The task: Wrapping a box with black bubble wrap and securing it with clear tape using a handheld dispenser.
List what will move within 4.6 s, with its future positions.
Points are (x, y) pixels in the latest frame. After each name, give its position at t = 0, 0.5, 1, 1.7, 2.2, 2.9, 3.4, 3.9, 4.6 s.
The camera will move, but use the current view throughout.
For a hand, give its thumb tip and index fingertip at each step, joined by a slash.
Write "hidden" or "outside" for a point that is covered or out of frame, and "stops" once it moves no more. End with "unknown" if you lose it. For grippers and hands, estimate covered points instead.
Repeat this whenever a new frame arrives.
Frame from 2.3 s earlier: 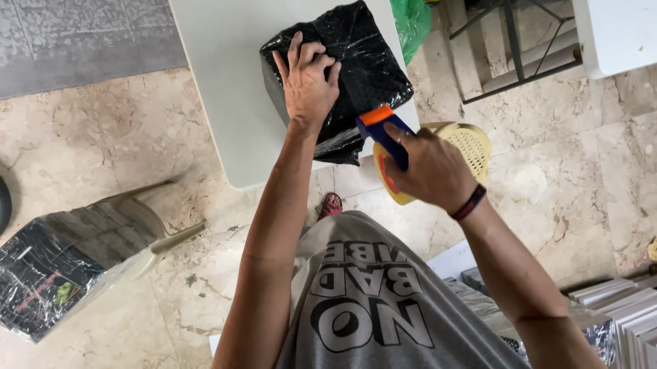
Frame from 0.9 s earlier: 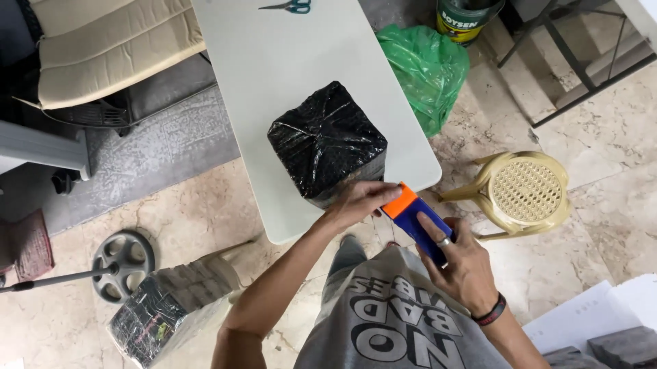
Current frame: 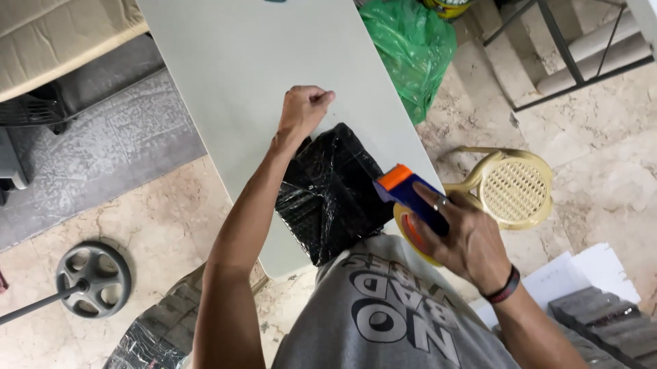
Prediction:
blue and orange tape dispenser with clear tape roll: (415, 205) (422, 211) (461, 280) (448, 303) (462, 311) (414, 270) (402, 245) (441, 297) (437, 304)
left hand: (335, 103)/(334, 109) (377, 153)/(382, 139) (387, 165)/(386, 143) (396, 238)/(405, 219) (447, 275)/(443, 273) (313, 130)/(318, 131) (330, 128)/(317, 101) (382, 183)/(372, 142) (400, 220)/(399, 180)
right hand: (415, 227)/(414, 192) (421, 226)/(416, 192) (458, 296)/(458, 259) (428, 286)/(431, 274) (454, 334)/(468, 304) (414, 294)/(425, 259) (393, 263)/(406, 232) (435, 316)/(444, 283) (425, 296)/(427, 278)

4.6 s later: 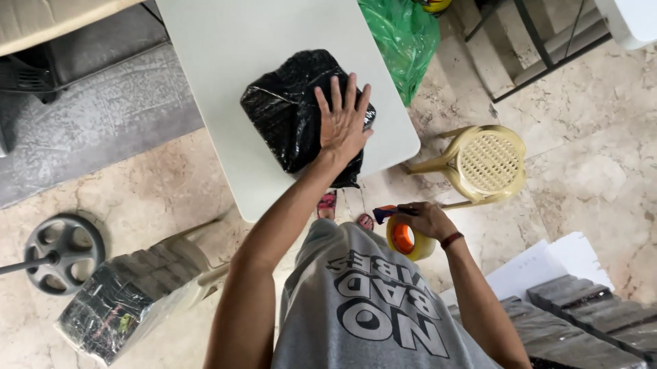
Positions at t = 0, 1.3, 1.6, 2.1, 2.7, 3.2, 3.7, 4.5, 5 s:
blue and orange tape dispenser with clear tape roll: (406, 230) (334, 124) (334, 109) (338, 113) (392, 205) (375, 222) (304, 178) (297, 132) (342, 193)
left hand: (369, 134)/(369, 89) (297, 73)/(302, 80) (278, 39)/(281, 41) (331, 73)/(324, 44) (356, 142)/(348, 90) (350, 190)/(355, 192) (296, 144)/(300, 145) (251, 62)/(238, 36) (310, 106)/(304, 67)
right hand: (394, 218)/(397, 208) (334, 154)/(339, 111) (329, 133)/(338, 99) (330, 132)/(342, 105) (369, 196)/(387, 195) (372, 245)/(384, 210) (308, 204)/(308, 165) (290, 148)/(301, 122) (333, 208)/(346, 181)

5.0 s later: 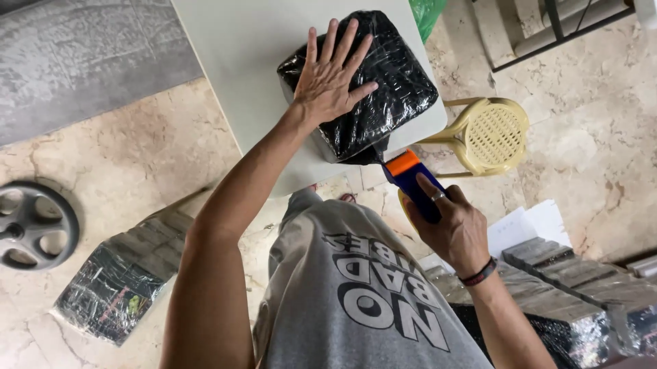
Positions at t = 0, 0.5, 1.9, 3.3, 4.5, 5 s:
blue and orange tape dispenser with clear tape roll: (416, 187) (411, 213) (361, 141) (399, 220) (329, 155) (332, 145)
left hand: (377, 85)/(370, 34) (378, 147)/(384, 95) (290, 29)/(292, 30) (365, 152)/(385, 109) (252, 40)/(258, 40) (282, 37)/(264, 7)
right hand: (406, 203)/(419, 174) (398, 198)/(404, 190) (359, 167)/(369, 131) (388, 214)/(396, 200) (332, 183)/(336, 146) (332, 175)/(338, 136)

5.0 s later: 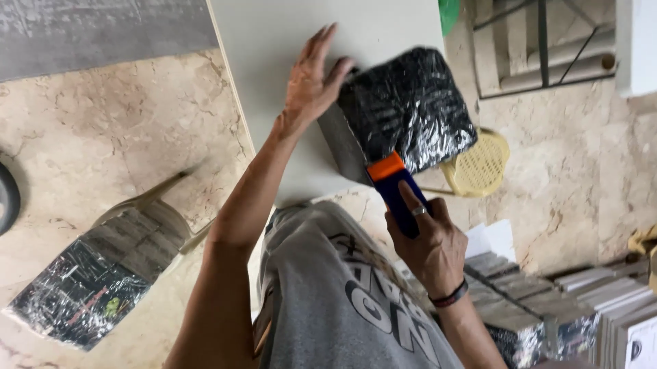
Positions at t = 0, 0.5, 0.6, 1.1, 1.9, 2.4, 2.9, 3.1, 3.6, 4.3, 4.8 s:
box wrapped in black bubble wrap: (400, 113) (400, 113) (400, 113) (400, 113) (394, 121) (358, 142) (370, 123) (374, 133) (363, 139) (374, 140) (377, 112)
blue and orange tape dispenser with clear tape roll: (399, 194) (420, 251) (416, 242) (410, 270) (454, 84) (402, 13) stops
left hand: (352, 70)/(337, 33) (400, 125)/(401, 78) (408, 166)/(413, 112) (403, 183)/(423, 152) (403, 182)/(362, 142) (329, 190)/(323, 178) (346, 195)/(351, 195) (348, 179)/(358, 189) (312, 155)/(318, 172) (319, 149)/(325, 163) (327, 166)/(321, 137)
right hand: (391, 220)/(405, 185) (408, 267)/(424, 239) (407, 255)/(419, 228) (401, 252)/(409, 252) (459, 85)/(470, 79) (439, 34)/(440, 33) (411, 131)/(401, 133) (412, 140)/(400, 146) (421, 144)/(410, 156) (438, 124)/(422, 149) (443, 119)/(440, 118)

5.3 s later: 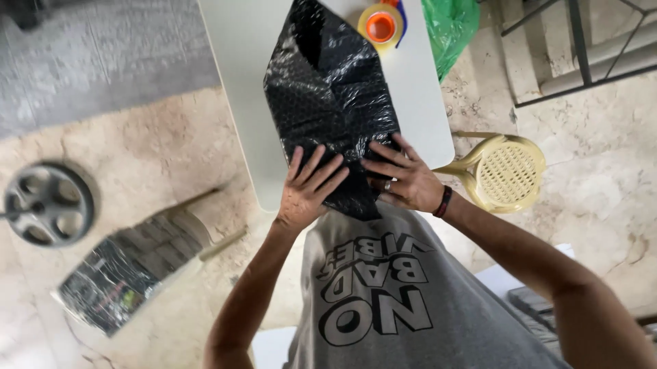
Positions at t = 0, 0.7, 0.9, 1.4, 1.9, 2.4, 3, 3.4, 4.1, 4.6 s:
blue and orange tape dispenser with clear tape roll: (382, 24) (382, 24) (382, 24) (382, 24) (382, 24) (382, 24) outside (372, 66) (317, 118) (344, 209)
left hand: (332, 179)/(351, 166) (345, 149)/(327, 152) (312, 86)/(280, 21) (318, 46)/(309, 30) (317, 80)/(326, 62) (338, 128)/(326, 93) (326, 124)/(320, 105) (315, 136)/(309, 121) (323, 133)/(316, 127) (323, 132)/(322, 125)
right hand: (374, 191)/(367, 178) (357, 144)/(346, 128) (357, 147)/(336, 96) (344, 146)/(316, 58) (338, 142)/(331, 91) (388, 41)/(404, 26) outside (376, 41)/(372, 38) (294, 104)/(321, 80) (333, 193)/(348, 183)

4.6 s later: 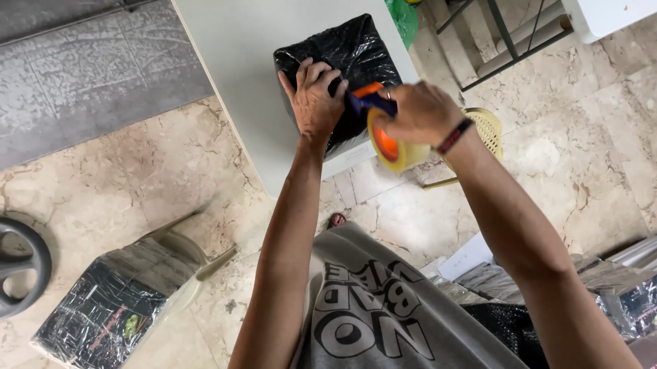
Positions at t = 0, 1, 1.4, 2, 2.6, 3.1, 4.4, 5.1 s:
blue and orange tape dispenser with clear tape roll: (390, 127) (415, 229) (465, 252) (455, 128) (429, 57) (435, 52) (458, 200) (453, 148)
left hand: (344, 82)/(341, 77) (372, 135)/(365, 75) (388, 93)/(351, 52) (458, 58)/(432, 76) (392, 29)/(394, 29) (329, 28)/(330, 13) (410, 132)/(414, 119) (431, 107)/(427, 114)
right hand: (377, 116)/(384, 111) (398, 206)/(404, 202) (462, 241)/(463, 230) (441, 156)/(464, 118) (422, 95)/(432, 52) (431, 55)/(428, 41) (441, 181)/(434, 185) (440, 172)/(462, 137)

